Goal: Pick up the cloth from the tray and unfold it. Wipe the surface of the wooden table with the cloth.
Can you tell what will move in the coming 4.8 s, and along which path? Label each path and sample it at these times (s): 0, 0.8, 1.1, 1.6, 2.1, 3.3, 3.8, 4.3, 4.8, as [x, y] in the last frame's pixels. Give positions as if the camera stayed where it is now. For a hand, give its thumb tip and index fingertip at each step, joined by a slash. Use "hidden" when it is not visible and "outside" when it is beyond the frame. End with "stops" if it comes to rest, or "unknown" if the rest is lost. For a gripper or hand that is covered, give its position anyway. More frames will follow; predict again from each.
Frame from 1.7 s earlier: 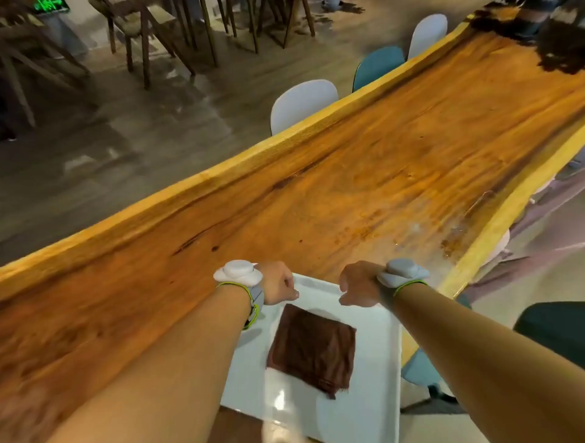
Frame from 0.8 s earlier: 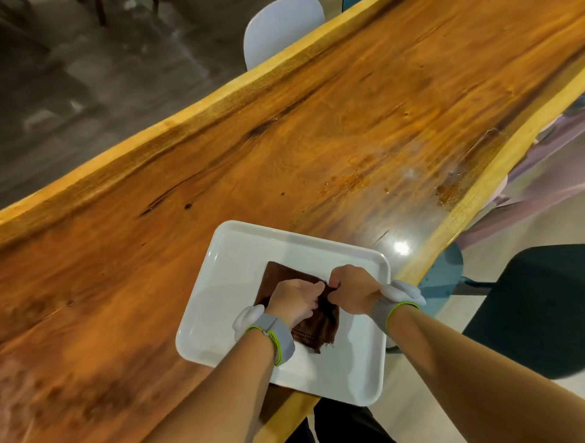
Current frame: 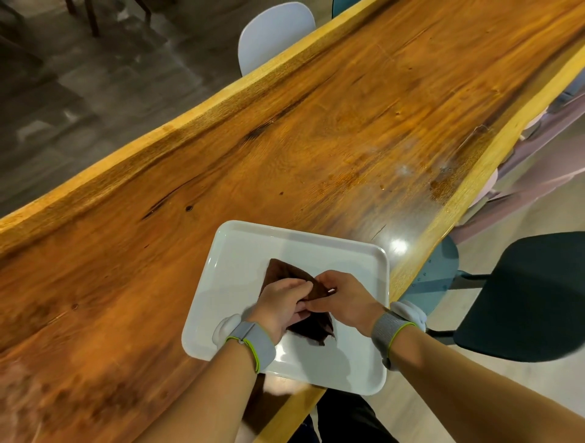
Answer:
brown cloth: [302, 300] [321, 275] [360, 235] [366, 201] [355, 198] [353, 173] [356, 148] [364, 120] [373, 112]
left hand: [310, 286]/[314, 284] [294, 259]/[299, 250] [321, 230]/[327, 224] [326, 203]/[338, 192] [328, 184]/[331, 176] [349, 186]/[347, 165] [351, 161]/[350, 141] [358, 132]/[357, 115] [369, 122]/[365, 106]
right hand: [306, 302]/[311, 292] [349, 271]/[334, 262] [397, 247]/[386, 238] [394, 216]/[389, 209] [386, 198]/[381, 194] [351, 192]/[357, 174] [354, 163]/[361, 147] [364, 133]/[368, 116] [376, 121]/[376, 106]

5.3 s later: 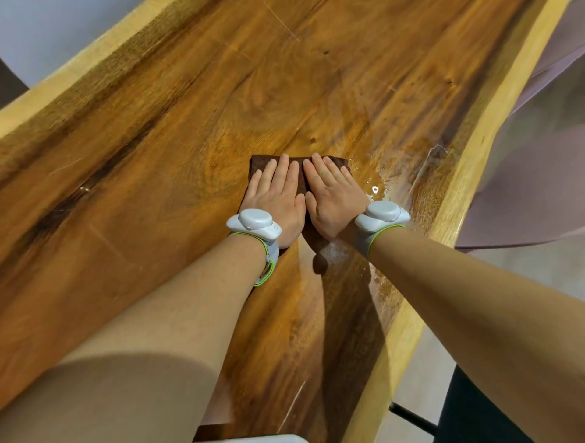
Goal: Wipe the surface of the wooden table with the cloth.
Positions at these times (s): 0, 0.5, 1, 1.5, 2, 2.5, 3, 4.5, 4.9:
brown cloth: [301, 185] [318, 234] [332, 313] [341, 285] [362, 219] [384, 154] [407, 123] [327, 278] [285, 330]
left hand: [297, 193]/[290, 160] [316, 249]/[310, 211] [329, 326]/[323, 282] [338, 298]/[334, 256] [358, 228]/[355, 192] [381, 159]/[381, 129] [401, 130]/[403, 103] [318, 293]/[320, 252] [280, 345]/[278, 298]
right hand: [308, 192]/[310, 160] [324, 246]/[328, 209] [335, 325]/[340, 281] [343, 296]/[349, 256] [365, 228]/[370, 196] [389, 161]/[394, 133] [412, 131]/[418, 106] [326, 294]/[337, 257] [289, 342]/[297, 294]

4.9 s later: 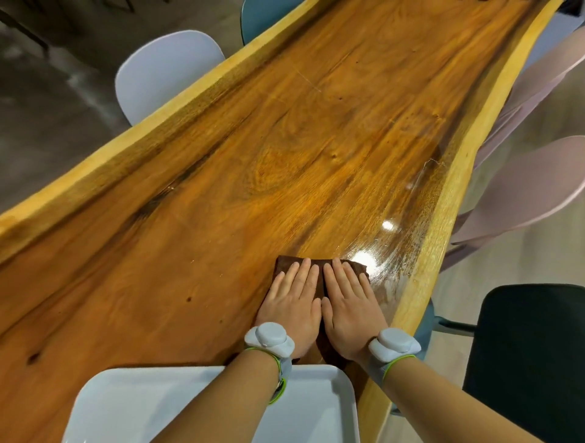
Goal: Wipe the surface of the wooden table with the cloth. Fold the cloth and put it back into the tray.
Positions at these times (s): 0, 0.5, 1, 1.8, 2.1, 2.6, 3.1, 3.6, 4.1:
brown cloth: [320, 289] [279, 283] [253, 231] [230, 266] [235, 300] [232, 305] [231, 304] [252, 318] [276, 437]
left hand: [317, 298]/[313, 265] [276, 293]/[271, 257] [247, 238]/[243, 209] [226, 276]/[220, 244] [227, 305]/[224, 270] [196, 295]/[186, 305] [196, 289]/[189, 285] [205, 303]/[207, 299] [222, 406]/[226, 397]
right hand: [324, 296]/[328, 262] [283, 290]/[285, 257] [254, 235]/[258, 207] [234, 277]/[234, 244] [239, 310]/[237, 272] [269, 288]/[287, 289] [271, 288]/[277, 291] [301, 310]/[310, 314] [330, 420]/[338, 432]

